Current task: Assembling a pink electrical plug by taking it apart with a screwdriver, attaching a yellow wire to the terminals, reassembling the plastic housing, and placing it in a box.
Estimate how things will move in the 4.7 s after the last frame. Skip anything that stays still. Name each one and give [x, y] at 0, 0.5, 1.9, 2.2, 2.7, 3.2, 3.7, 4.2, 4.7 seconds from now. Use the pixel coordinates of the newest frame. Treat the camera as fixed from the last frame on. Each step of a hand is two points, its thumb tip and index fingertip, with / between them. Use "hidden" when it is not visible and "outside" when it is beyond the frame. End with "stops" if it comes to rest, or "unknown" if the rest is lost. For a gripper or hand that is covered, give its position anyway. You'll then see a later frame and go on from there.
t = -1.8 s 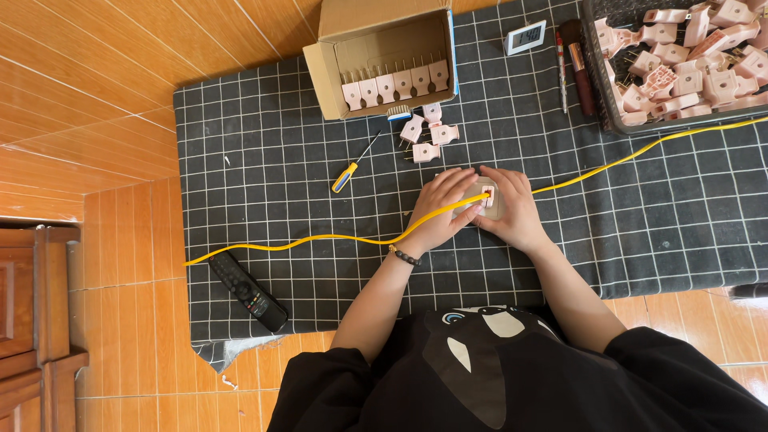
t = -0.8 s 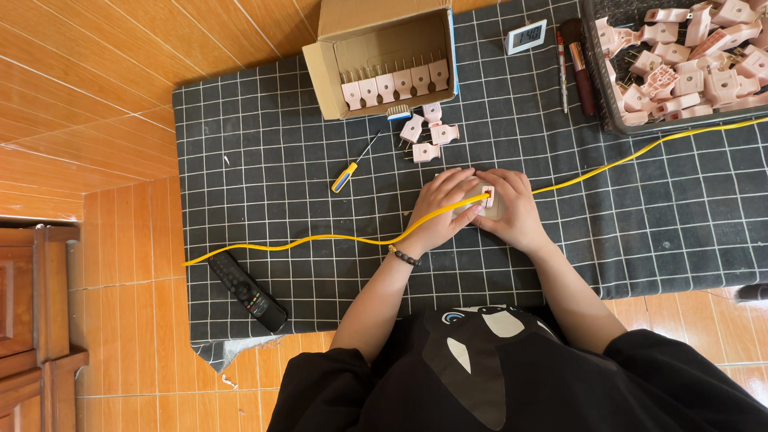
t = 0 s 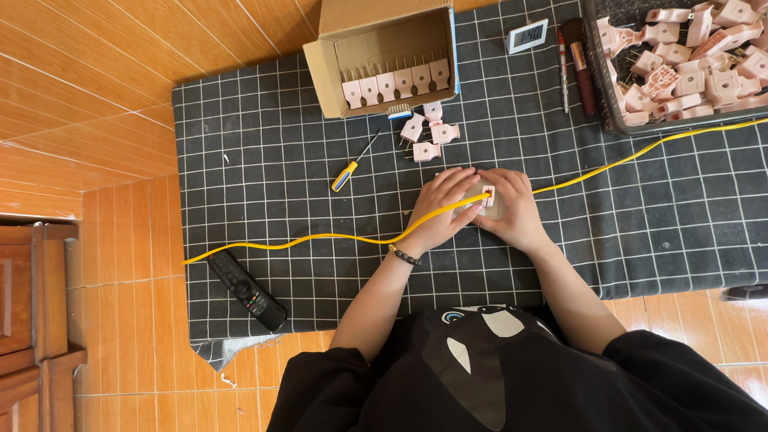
white socket box: [480, 199] [480, 199] [480, 199] [480, 199] [480, 199] [480, 199] [480, 199] [468, 187] [475, 194]
right hand: [468, 218]/[479, 174] [468, 217]/[480, 175] [468, 217]/[480, 175] [468, 217]/[480, 176] [469, 217]/[480, 175] [468, 216]/[479, 174] [468, 217]/[480, 174] [471, 213]/[479, 174] [468, 214]/[490, 162]

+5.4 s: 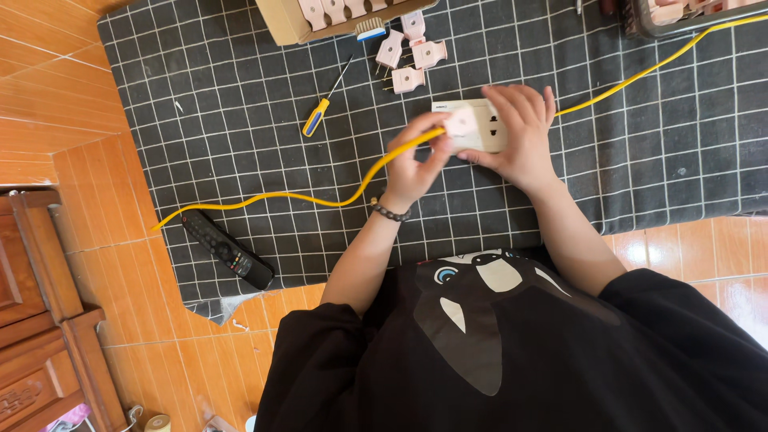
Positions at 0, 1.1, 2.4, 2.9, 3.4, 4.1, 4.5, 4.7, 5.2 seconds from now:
pink plug cover half: [461, 124] [468, 104] [460, 113] [462, 112] [457, 116] [451, 118] stops
pink ribbed plug base half: hidden [474, 109] [468, 114] [469, 113] [466, 117] [460, 119] stops
white socket box: [476, 127] [594, 75] stops
yellow-handled screwdriver: [324, 104] [324, 104] [415, 157] [427, 158] [414, 148] [410, 153] stops
left hand: [451, 141]/[450, 115] [441, 142]/[466, 134] [418, 169]/[419, 155] [427, 169]/[432, 149] [413, 154]/[420, 140] [407, 140]/[398, 157] [398, 136]/[390, 153] [400, 156]/[414, 137] [397, 153]/[406, 142]
right hand: [453, 155]/[482, 92] [473, 110]/[457, 100] [447, 126]/[449, 111] [449, 127]/[454, 109] [446, 130]/[455, 108] [443, 133]/[453, 111] stops

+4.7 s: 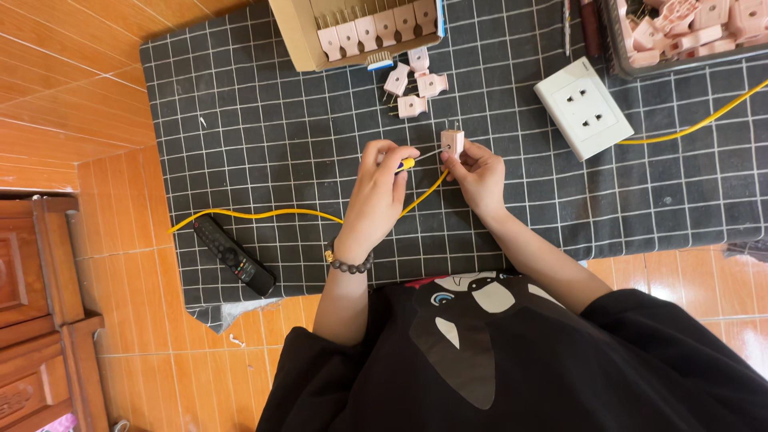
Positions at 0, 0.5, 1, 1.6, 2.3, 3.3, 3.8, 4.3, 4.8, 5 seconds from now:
pink plug cover half: [451, 143] [448, 144] [449, 143] [451, 143] [451, 143] [447, 146] [410, 130] [337, 128] [330, 142] [330, 142]
yellow-handled screwdriver: [408, 163] [405, 164] [405, 165] [403, 166] [397, 170] [359, 164] stops
left hand: [402, 170]/[416, 153] [400, 167]/[409, 158] [403, 159]/[405, 162] [410, 167]/[411, 152] [393, 152]/[396, 165] [458, 169]/[457, 123] [431, 145]/[415, 113] [367, 126]/[354, 108] [443, 162]/[445, 141] [442, 160]/[444, 143]
right hand: [443, 154]/[451, 136] [442, 156]/[450, 137] [442, 155]/[451, 136] [442, 155]/[454, 131] [443, 155]/[459, 123] [467, 141]/[458, 123] [458, 144]/[451, 125] [454, 146]/[451, 124] [463, 141]/[465, 117] [473, 138]/[481, 113]

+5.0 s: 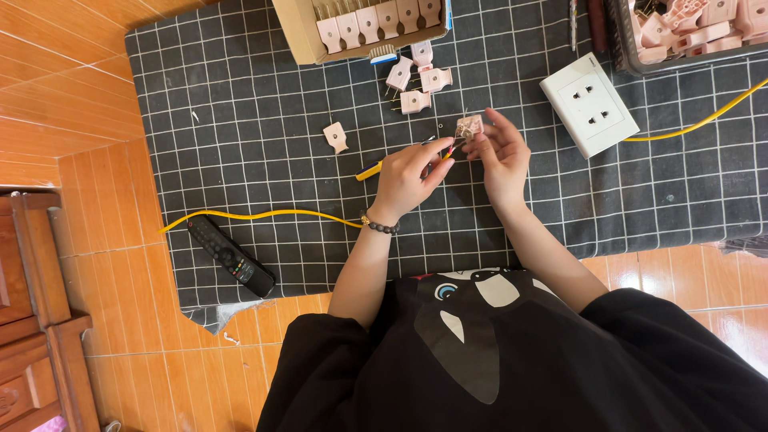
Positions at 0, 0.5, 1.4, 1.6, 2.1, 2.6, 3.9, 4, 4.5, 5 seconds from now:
pink ribbed plug base half: [469, 127] [505, 82] [501, 99] stops
yellow-handled screwdriver: [374, 169] [374, 169] [386, 165] [381, 166] [355, 129] [394, 155] [411, 162] [407, 164] stops
metal plug prong: [461, 125] [453, 123] [466, 122] [465, 121] [468, 123] [469, 124] [469, 135] [468, 134] [469, 138] [477, 130]
metal plug prong: [468, 127] [463, 124] [478, 131] [474, 131] [477, 133] [478, 134] [477, 138] [475, 137] [475, 140] [486, 133]
left hand: [449, 158]/[452, 140] [445, 156]/[448, 141] [391, 164]/[385, 139] [380, 175]/[382, 148] [342, 127]/[353, 110] [405, 152]/[401, 142] [409, 153]/[417, 151] [405, 151]/[411, 153] [404, 147]/[409, 149] [411, 157]/[410, 145]
right hand: [480, 135]/[488, 109] [499, 136]/[531, 101] [485, 129]/[473, 119] [481, 132]/[471, 117] [484, 134]/[476, 120] [486, 130]/[478, 124] [474, 133]/[472, 133] [474, 134]/[471, 133] [472, 135]/[470, 134] [489, 127]/[480, 125]

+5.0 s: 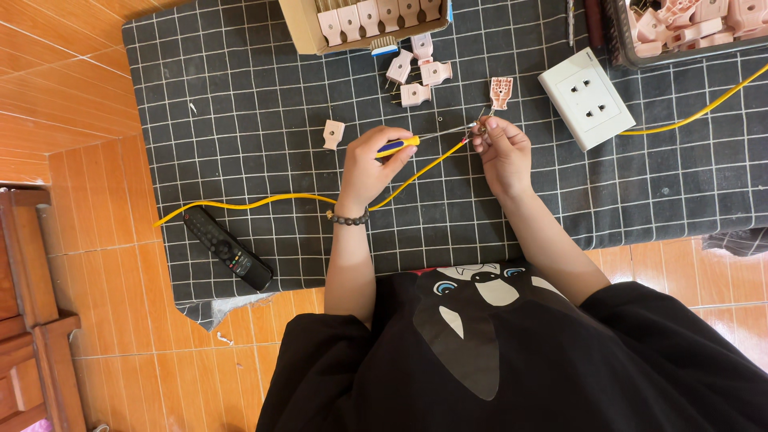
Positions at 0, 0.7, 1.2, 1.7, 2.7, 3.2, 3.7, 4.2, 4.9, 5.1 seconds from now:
yellow-handled screwdriver: [413, 142] [415, 144] [417, 140] [413, 145] [413, 146] [415, 149] [440, 160] stops
metal plug prong: [478, 122] [477, 124] [474, 125] [472, 126] [472, 127] [475, 125] [470, 123] [464, 123] [458, 117] [458, 117]
metal plug prong: [486, 125] [485, 128] [483, 128] [480, 126] [479, 124] [482, 123] [484, 127] [471, 132] [473, 130] [481, 124]
left hand: [413, 146]/[412, 134] [417, 148]/[419, 137] [413, 145]/[420, 145] [414, 149]/[420, 132] [404, 135]/[413, 138] [411, 138]/[419, 142] [443, 164]/[440, 155] stops
right hand: [489, 119]/[480, 117] [487, 121]/[481, 118] [486, 123]/[478, 121] [480, 124]/[476, 123] [480, 124]/[475, 124] [482, 122]/[479, 122] [488, 122]/[482, 121] [475, 130]/[474, 130] [483, 125]/[469, 116] [484, 125]/[473, 121]

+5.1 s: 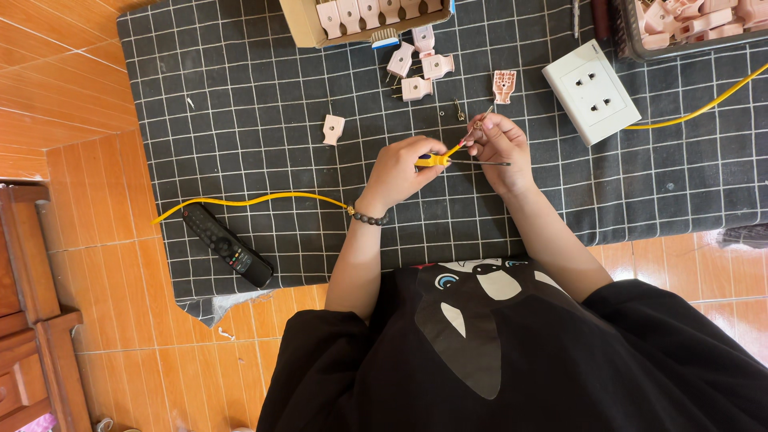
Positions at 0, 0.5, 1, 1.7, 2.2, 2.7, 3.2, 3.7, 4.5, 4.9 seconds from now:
yellow-handled screwdriver: [443, 161] [422, 137] [416, 141] [412, 138] [411, 144] [409, 146] [414, 143] [414, 137] [434, 155] [432, 159]
left hand: [445, 163]/[447, 149] [424, 144]/[423, 128] [419, 143]/[420, 134] [413, 142]/[418, 129] [406, 133]/[412, 141] [402, 130]/[409, 130] [405, 132]/[416, 134] [418, 141]/[417, 120] [438, 162]/[440, 151] [432, 167]/[435, 156]

